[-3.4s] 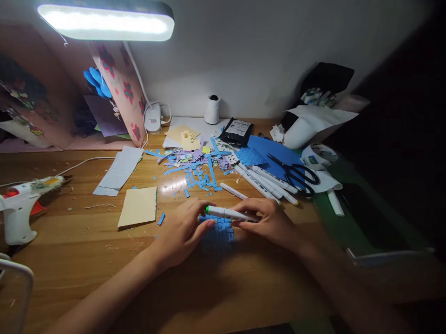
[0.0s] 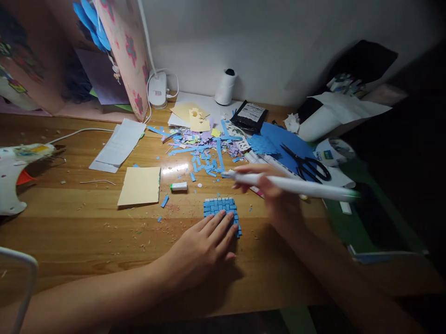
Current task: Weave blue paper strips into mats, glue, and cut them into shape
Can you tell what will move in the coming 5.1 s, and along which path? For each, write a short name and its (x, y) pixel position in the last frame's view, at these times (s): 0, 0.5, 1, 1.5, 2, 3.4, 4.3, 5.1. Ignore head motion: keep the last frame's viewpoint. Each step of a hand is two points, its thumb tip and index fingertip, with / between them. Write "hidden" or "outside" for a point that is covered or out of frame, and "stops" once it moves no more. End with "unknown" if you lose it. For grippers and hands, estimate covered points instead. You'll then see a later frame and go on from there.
white marker with green end: (296, 186) (267, 195) (251, 224) (254, 224) (258, 222) (264, 199) (265, 199) (275, 195)
left hand: (235, 255)/(238, 228) (228, 250)/(235, 233) (227, 252)/(235, 234) (225, 250)/(236, 233) (223, 248)/(235, 234) stops
right hand: (246, 179)/(234, 173) (223, 197)/(235, 204) (219, 209)/(224, 197) (220, 208)/(228, 199) (223, 208)/(229, 197) (223, 205)/(228, 204) (220, 204)/(233, 209) (230, 193)/(242, 201)

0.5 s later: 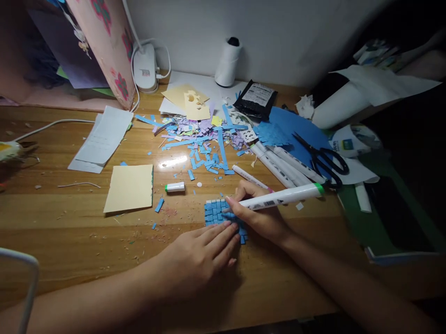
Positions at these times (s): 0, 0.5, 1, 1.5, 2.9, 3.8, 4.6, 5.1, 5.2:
white marker with green end: (280, 198) (260, 235) (264, 235) (270, 234) (276, 204) (277, 203) (289, 198) (288, 192) (290, 191)
left hand: (233, 262)/(240, 239) (231, 262)/(240, 240) (229, 260)/(242, 240) (227, 258)/(240, 241) (226, 258)/(240, 240) (227, 258)/(240, 239) (226, 258)/(240, 240) (225, 257)/(241, 239) (228, 260)/(240, 240)
right hand: (226, 201)/(240, 207) (221, 215)/(227, 200) (223, 214)/(231, 203) (226, 215)/(233, 201) (226, 210)/(232, 208) (222, 208)/(238, 213) (233, 194)/(249, 204) (236, 199)/(253, 208) (238, 197)/(256, 206)

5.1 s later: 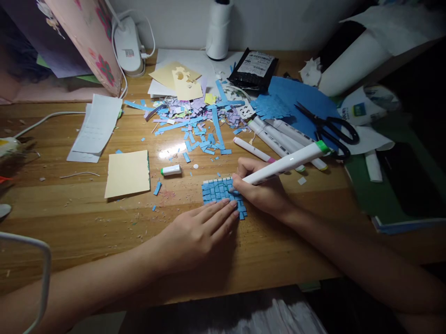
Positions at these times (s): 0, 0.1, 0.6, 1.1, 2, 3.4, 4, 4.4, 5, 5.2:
white marker with green end: (284, 164) (286, 163) (283, 171) (282, 172) (292, 163) (287, 161) (273, 192) (265, 198) (265, 191) (269, 186)
blue woven paper mat: (224, 199) (223, 198) (218, 199) (218, 199) (220, 201) (219, 201) (215, 203) stops
left hand: (223, 233)/(238, 216) (226, 235)/(238, 216) (224, 235)/(234, 215) (234, 239)/(232, 216) (222, 247)/(230, 224) (224, 248)/(231, 224) (225, 251)/(230, 226) (226, 251)/(228, 226) (224, 253)/(222, 236) (223, 251)/(228, 229)
right hand: (232, 178)/(249, 184) (233, 175)/(251, 182) (226, 179)/(244, 187) (226, 181)/(244, 189) (237, 181)/(256, 186) (236, 181)/(254, 186) (216, 193)/(231, 198) (210, 203)/(223, 202) (212, 206)/(227, 207) (217, 202)/(233, 205)

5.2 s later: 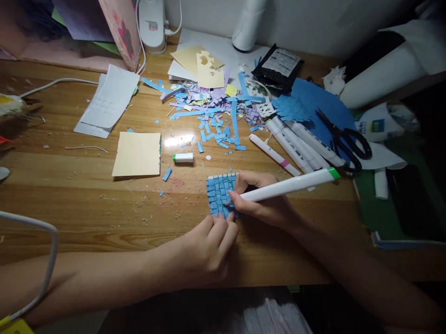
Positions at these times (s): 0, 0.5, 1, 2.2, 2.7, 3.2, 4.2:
white marker with green end: (287, 186) (290, 190) (278, 195) (347, 169) (297, 207) (294, 206) (299, 198)
left hand: (228, 244)/(235, 224) (230, 245)/(234, 224) (231, 246)/(228, 230) (228, 248)/(239, 221) stops
right hand: (228, 195)/(245, 201) (227, 185)/(240, 191) (219, 197)/(232, 198) (266, 162)/(276, 174) (234, 199)/(250, 206) (234, 205)/(250, 212) (239, 203)/(257, 210)

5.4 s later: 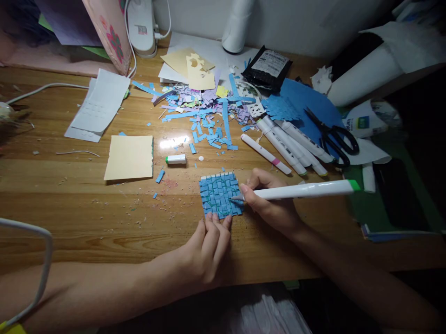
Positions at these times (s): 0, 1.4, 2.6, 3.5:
white marker with green end: (301, 190) (309, 181) (308, 183) (308, 184)
right hand: (238, 187)/(253, 196) (247, 178)/(260, 190) (246, 181)/(263, 193) (245, 184)/(262, 196)

